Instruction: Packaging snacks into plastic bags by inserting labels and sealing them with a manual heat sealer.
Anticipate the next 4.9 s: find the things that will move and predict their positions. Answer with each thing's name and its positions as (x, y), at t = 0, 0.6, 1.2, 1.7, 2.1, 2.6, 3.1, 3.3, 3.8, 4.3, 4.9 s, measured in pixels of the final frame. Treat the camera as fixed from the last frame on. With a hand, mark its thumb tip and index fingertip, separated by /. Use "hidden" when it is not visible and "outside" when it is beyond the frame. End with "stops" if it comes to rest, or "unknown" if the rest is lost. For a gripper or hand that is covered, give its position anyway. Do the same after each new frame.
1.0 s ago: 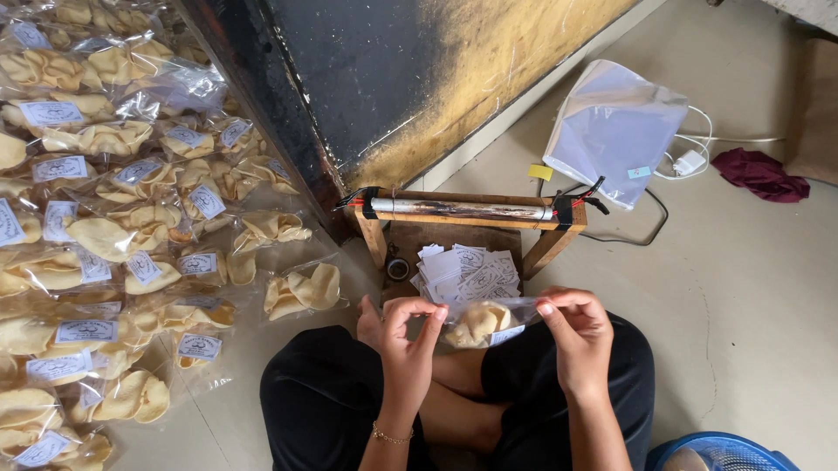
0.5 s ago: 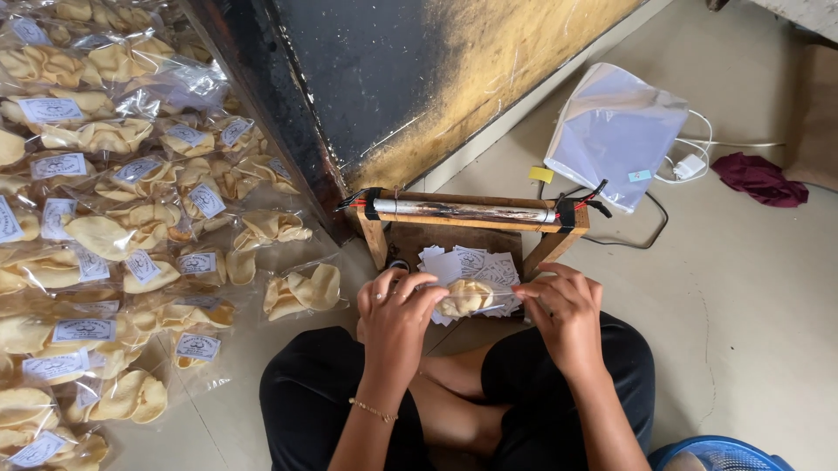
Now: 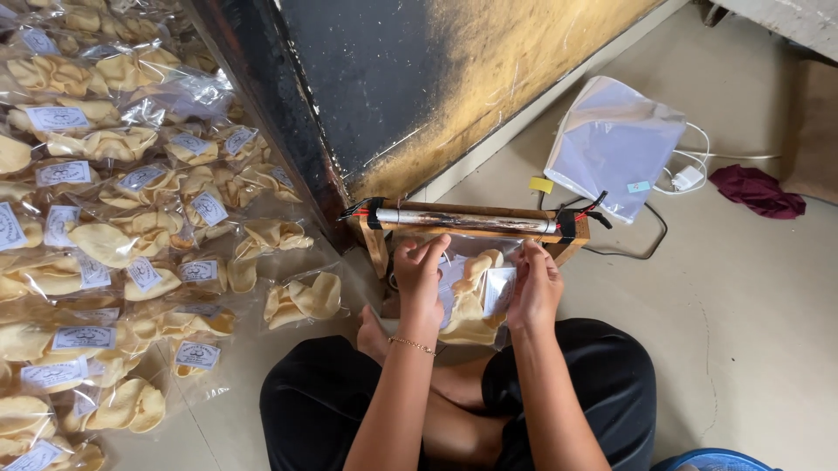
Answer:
clear plastic bag of crackers with label: (474, 293) (471, 289) (470, 287) (471, 288) (472, 286) (469, 286) (463, 284) (465, 286) (469, 325) (493, 380) (495, 376)
left hand: (450, 236)/(418, 242) (448, 228)/(411, 241) (448, 227)/(412, 240) (452, 226)/(411, 240) (450, 227)/(415, 241) (446, 226)/(409, 242) (442, 224)/(405, 240) (439, 226)/(403, 242) (452, 315)/(427, 319) (458, 355)/(419, 366) (487, 366)/(480, 344)
right hand: (530, 245)/(524, 249) (526, 237)/(523, 241) (524, 236)/(522, 240) (527, 239)/(523, 244) (529, 238)/(525, 242) (524, 237)/(520, 241) (519, 233)/(517, 238) (516, 233)/(514, 240) (548, 293)/(525, 297) (603, 377)/(551, 334) (504, 364)/(499, 328)

